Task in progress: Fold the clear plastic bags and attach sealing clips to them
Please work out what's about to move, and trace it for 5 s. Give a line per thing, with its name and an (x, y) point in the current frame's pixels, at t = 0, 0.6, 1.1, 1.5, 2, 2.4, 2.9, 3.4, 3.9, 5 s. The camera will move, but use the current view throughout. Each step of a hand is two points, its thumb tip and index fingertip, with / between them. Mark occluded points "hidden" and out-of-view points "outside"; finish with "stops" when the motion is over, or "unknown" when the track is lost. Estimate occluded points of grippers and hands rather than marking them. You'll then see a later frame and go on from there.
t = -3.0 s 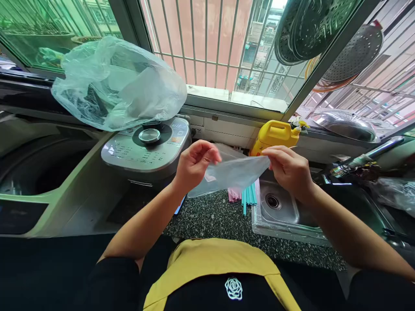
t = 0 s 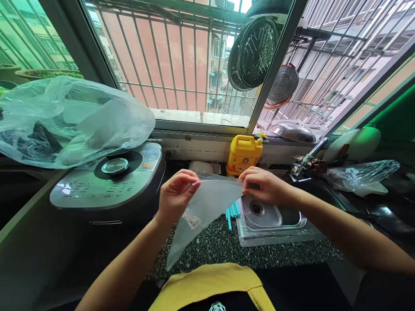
small translucent plastic bag with label: (204, 207) (206, 213) (223, 193) (228, 194) (231, 189) (227, 180) (223, 179) (206, 186) (217, 189) (211, 193)
left hand: (200, 183)/(198, 184) (221, 182)/(215, 168) (207, 199)/(207, 196) (204, 221)/(212, 209) (205, 220)/(200, 215) (175, 220)/(187, 213) (194, 214)/(193, 218) (185, 215)/(183, 217) (179, 206)/(175, 206) (195, 159)/(192, 162)
right hand: (242, 189)/(248, 192) (217, 179)/(219, 179) (241, 151)/(239, 154) (248, 144)/(247, 144) (256, 143)/(254, 144) (263, 130)/(260, 131) (253, 139)/(251, 140) (232, 151)/(231, 153) (234, 156)/(233, 159) (229, 167)/(231, 170)

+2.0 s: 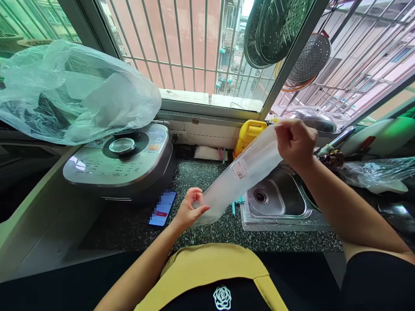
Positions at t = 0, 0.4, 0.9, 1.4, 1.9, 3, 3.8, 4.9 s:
small translucent plastic bag with label: (240, 175) (236, 166) (231, 165) (213, 171) (225, 175) (219, 178) (212, 169) (206, 188)
left hand: (210, 204)/(206, 199) (181, 201)/(192, 195) (199, 197)/(198, 201) (190, 198)/(188, 199) (185, 189)/(181, 188) (204, 141)/(200, 145) (224, 136)/(213, 143) (232, 153)/(218, 157)
right hand: (275, 126)/(271, 127) (284, 112)/(279, 113) (269, 123)/(266, 124) (243, 136)/(242, 139) (246, 141)/(244, 145) (240, 152)/(242, 156) (229, 184)/(225, 192) (215, 173)/(215, 177)

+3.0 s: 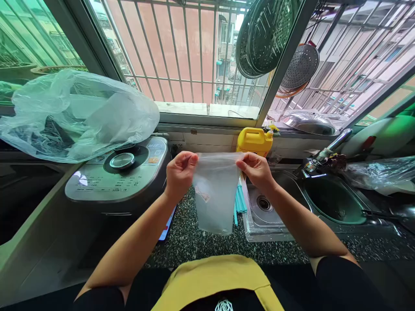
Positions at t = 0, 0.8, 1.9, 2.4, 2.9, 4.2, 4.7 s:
small translucent plastic bag with label: (216, 190) (211, 180) (203, 201) (204, 200) (213, 191) (218, 192) (214, 200)
left hand: (199, 155)/(196, 158) (218, 149)/(208, 155) (227, 165)/(214, 168) (225, 166)/(211, 170) (201, 161)/(198, 164) (209, 202)/(208, 201) (205, 175)/(208, 182)
right hand: (235, 163)/(238, 166) (230, 193)/(226, 202) (212, 185)/(213, 188) (214, 185)/(216, 186) (231, 167)/(232, 169) (230, 156)/(235, 161) (246, 159)/(239, 152)

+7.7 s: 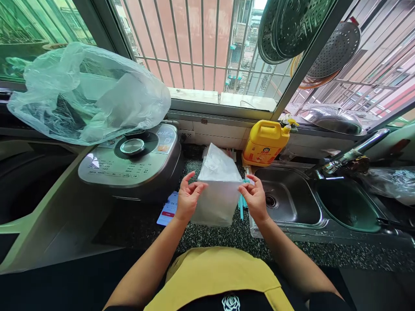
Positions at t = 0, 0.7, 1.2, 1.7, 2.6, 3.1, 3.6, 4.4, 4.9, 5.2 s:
small translucent plastic bag with label: (219, 187) (220, 198) (222, 202) (221, 204) (225, 199) (222, 210) (221, 202) (220, 218) (224, 221) (225, 218)
left hand: (204, 184)/(198, 175) (208, 189)/(206, 187) (217, 191)/(216, 183) (217, 194)/(212, 184) (212, 201)/(208, 205) (222, 184)/(220, 189) (209, 183)/(208, 188) (200, 194)/(195, 190) (226, 201)/(224, 202) (228, 197)/(226, 199)
right hand: (239, 186)/(242, 178) (243, 187)/(243, 180) (218, 191)/(219, 188) (220, 188)/(220, 192) (233, 175)/(232, 180) (220, 189)/(221, 189) (234, 188)/(238, 192) (228, 200)/(231, 205) (226, 201)/(229, 204) (229, 198)/(233, 204)

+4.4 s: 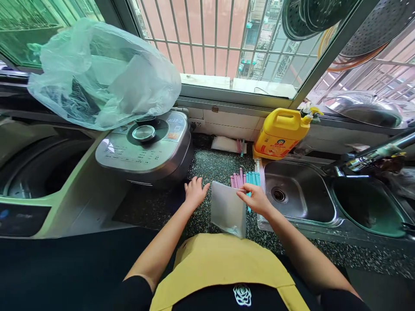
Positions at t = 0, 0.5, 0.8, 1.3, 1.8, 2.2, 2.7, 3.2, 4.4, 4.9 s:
small translucent plastic bag with label: (228, 208) (233, 211) (234, 209) (230, 198) (233, 208) (236, 193) (237, 196) (239, 195) (248, 188) (249, 185)
left hand: (209, 184)/(205, 179) (236, 192)/(234, 193) (238, 189)/(236, 190) (232, 173)/(231, 180) (247, 188)/(244, 190) (226, 179)/(224, 184) (225, 174)/(220, 178) (223, 169)/(222, 168) (239, 180)/(237, 183) (230, 174)/(231, 174)
right hand: (238, 191)/(241, 196) (236, 192)/(239, 195) (239, 190)/(243, 196) (242, 200)/(245, 207) (240, 197)/(241, 192) (248, 188)/(249, 184) (255, 184)/(254, 177) (252, 183)/(253, 189) (257, 174)/(253, 176) (281, 170)/(269, 169)

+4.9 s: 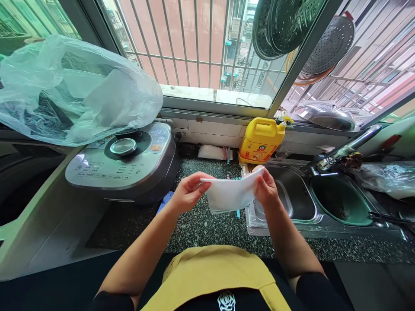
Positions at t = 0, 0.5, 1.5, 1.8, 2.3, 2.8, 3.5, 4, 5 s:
small translucent plastic bag with label: (231, 193) (228, 197) (217, 186) (216, 189) (221, 197) (213, 202) (216, 199) (216, 202) (218, 205)
left hand: (212, 184)/(214, 183) (228, 179)/(225, 178) (218, 173)/(214, 171) (213, 169)/(205, 168) (224, 180)/(218, 179) (224, 187)/(215, 187) (220, 184)/(224, 180) (218, 180)/(216, 182) (220, 192)/(217, 196)
right hand: (259, 175)/(250, 175) (236, 174)/(230, 179) (234, 190)/(230, 172) (222, 193)/(223, 197) (233, 187)/(233, 173) (222, 187)/(226, 185) (227, 189)/(231, 193) (229, 191)/(234, 197) (231, 199)/(231, 189)

